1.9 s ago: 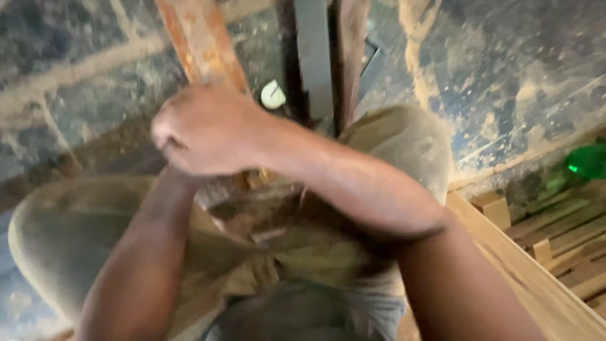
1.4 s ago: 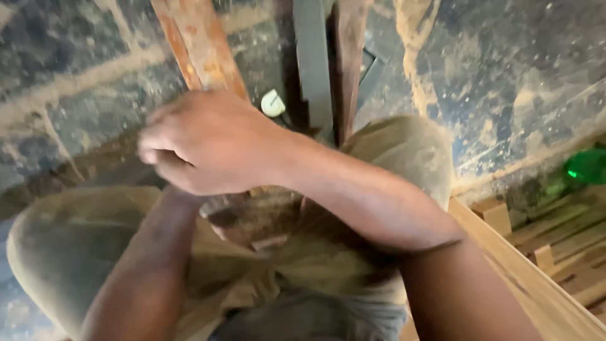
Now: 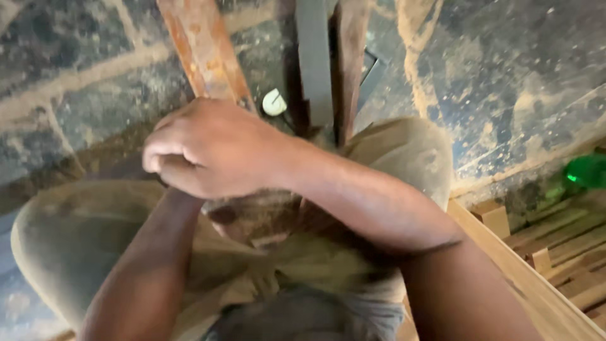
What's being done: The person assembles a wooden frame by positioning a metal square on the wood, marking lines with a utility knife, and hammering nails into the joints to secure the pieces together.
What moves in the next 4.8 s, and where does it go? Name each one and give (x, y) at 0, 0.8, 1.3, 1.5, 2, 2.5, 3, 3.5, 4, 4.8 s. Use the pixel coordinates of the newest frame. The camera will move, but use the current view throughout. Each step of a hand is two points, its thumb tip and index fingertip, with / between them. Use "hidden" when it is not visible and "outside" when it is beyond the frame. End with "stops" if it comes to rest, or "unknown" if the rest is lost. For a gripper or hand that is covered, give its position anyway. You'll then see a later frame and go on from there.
yellow and black handled chisel: hidden hidden hidden hidden (152, 105) (112, 110) (124, 110) (172, 124) hidden hidden
left hand: (146, 157)/(141, 163) (233, 132)/(232, 111) (234, 134)/(232, 113) (240, 136)/(240, 122) (203, 110)/(191, 109) (175, 106)/(152, 121) (186, 104)/(168, 118) (228, 125)/(209, 132) (249, 138)/(244, 118) (243, 138)/(243, 115)
right hand: (175, 158)/(171, 165) (172, 141)/(164, 142) (176, 136)/(164, 137) (175, 126)/(161, 129) (271, 171)/(275, 174) (263, 75)/(252, 53) (276, 156)/(277, 160) (266, 14)/(262, 17) (161, 116)/(152, 116) (179, 114)/(160, 118)

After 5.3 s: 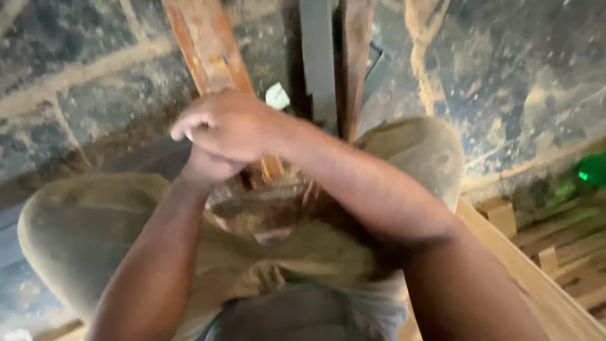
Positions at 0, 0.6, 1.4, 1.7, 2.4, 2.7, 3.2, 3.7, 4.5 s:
yellow and black handled chisel: hidden (225, 66) (412, 81) (416, 88) (377, 94) stops
long grey frame beam: (114, 165) (114, 165) (114, 165) (114, 165) (39, 237) (27, 243) (19, 259) (43, 279) (66, 248)
grey frame beam with stickers: (318, 43) (318, 43) (318, 43) (318, 43) (318, 43) (318, 43) (318, 43) (318, 43) (281, 10)
left hand: (250, 144)/(248, 134) (230, 98)/(199, 71) (185, 64)/(191, 71) (170, 67)/(177, 65) (207, 189)/(192, 142) (194, 191)/(189, 135) (193, 176)/(195, 144) (217, 218)/(204, 183) (219, 216)/(215, 183)
right hand: (191, 130)/(174, 128) (241, 102)/(242, 93) (400, 92)/(402, 100) (399, 99)/(406, 105) (259, 71)/(255, 65) (265, 110)/(260, 99) (226, 162)/(231, 136) (288, 80)/(299, 79) (302, 54)/(319, 37)

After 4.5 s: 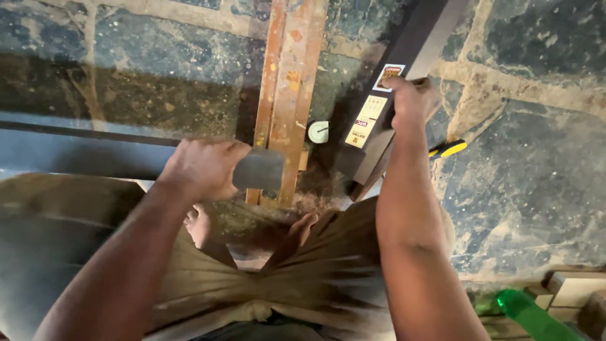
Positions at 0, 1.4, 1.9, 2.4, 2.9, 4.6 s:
long grey frame beam: (104, 153) (70, 172) (94, 200) (59, 199) (85, 189) (134, 93)
grey frame beam with stickers: (419, 40) (317, 46) (303, 74) (294, 72) (296, 86) (290, 50)
left hand: (231, 184)/(244, 149) (243, 186)/(248, 160) (245, 186)/(247, 162) (246, 192)/(249, 165) (251, 193)/(253, 164) (241, 168)/(247, 154)
right hand: (387, 81)/(405, 75) (302, 70)/(347, 54) (288, 105)/(321, 87) (288, 108)/(331, 82) (310, 92)/(305, 90) (328, 95)/(315, 98)

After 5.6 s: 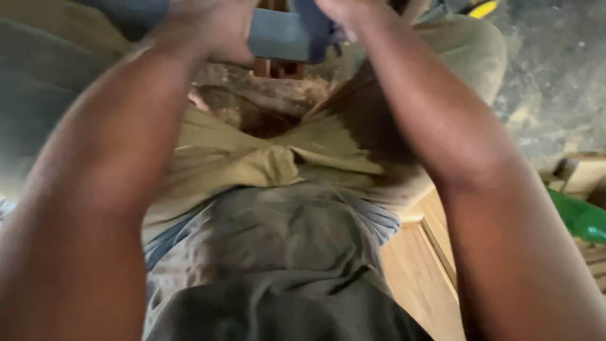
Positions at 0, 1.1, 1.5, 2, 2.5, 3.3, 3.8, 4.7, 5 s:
long grey frame beam: (142, 13) (77, 2) (77, 2) outside (87, 3) (92, 0) outside (83, 0) (81, 0)
grey frame beam with stickers: (314, 19) outside outside outside outside outside outside outside outside
left hand: (248, 62)/(253, 10) (243, 60)/(246, 14) (245, 60)/(250, 21) (242, 60)/(246, 23) (243, 63)/(248, 22) (254, 64)/(264, 10) (248, 63)/(258, 24) stops
right hand: outside (299, 45)/(294, 22) (296, 45)/(294, 22) (302, 50)/(299, 23) (327, 72)/(309, 43) (323, 69)/(309, 43) (323, 71)/(306, 50) (309, 65)/(301, 38) (299, 44)/(304, 29)

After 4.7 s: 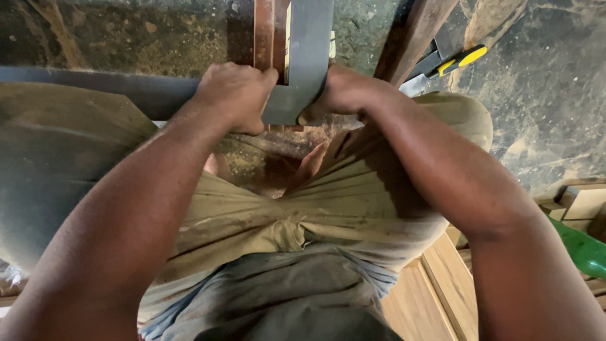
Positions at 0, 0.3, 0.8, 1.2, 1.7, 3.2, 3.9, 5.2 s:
long grey frame beam: (114, 86) (109, 83) (84, 49) (86, 34) (76, 25) (91, 37) (58, 39) outside
grey frame beam with stickers: (311, 17) (312, 10) outside outside outside outside outside outside
left hand: (256, 128)/(264, 88) (255, 126)/(263, 91) (250, 123)/(261, 88) (248, 115)/(254, 87) (227, 110)/(233, 94) (244, 121)/(246, 77) (188, 106)/(199, 70) (294, 43)/outside
right hand: (308, 123)/(300, 97) (299, 107)/(303, 88) (306, 68)/(320, 87) (308, 81)/(320, 94) (317, 77)/(328, 88) (291, 59)/(309, 66) (290, 29)/(302, 21) outside

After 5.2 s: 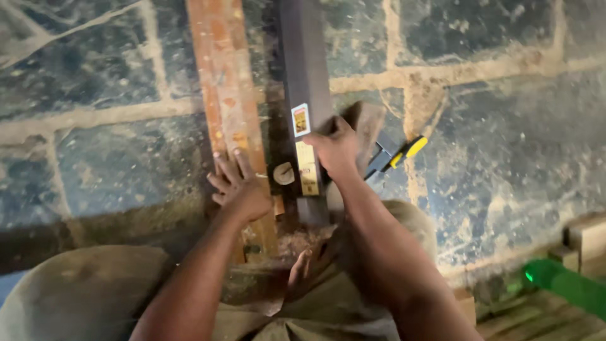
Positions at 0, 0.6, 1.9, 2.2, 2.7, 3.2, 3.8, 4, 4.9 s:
grey frame beam with stickers: (305, 71) (297, 40) stops
metal try square: (381, 157) (381, 157) (381, 157) (387, 155) (411, 110) (381, 60) outside outside outside
left hand: (271, 194)/(233, 151) (259, 210)/(234, 184) (236, 192)/(225, 164) (241, 187)/(232, 162) (247, 184)/(237, 164) (258, 169)/(242, 157) outside outside outside
right hand: (307, 137)/(321, 125) (374, 80)/(376, 76) (369, 167)/(377, 172) (372, 163)/(379, 164) (412, 137)/(415, 134) (388, 126)/(399, 118) (211, 34)/(213, 28) outside outside

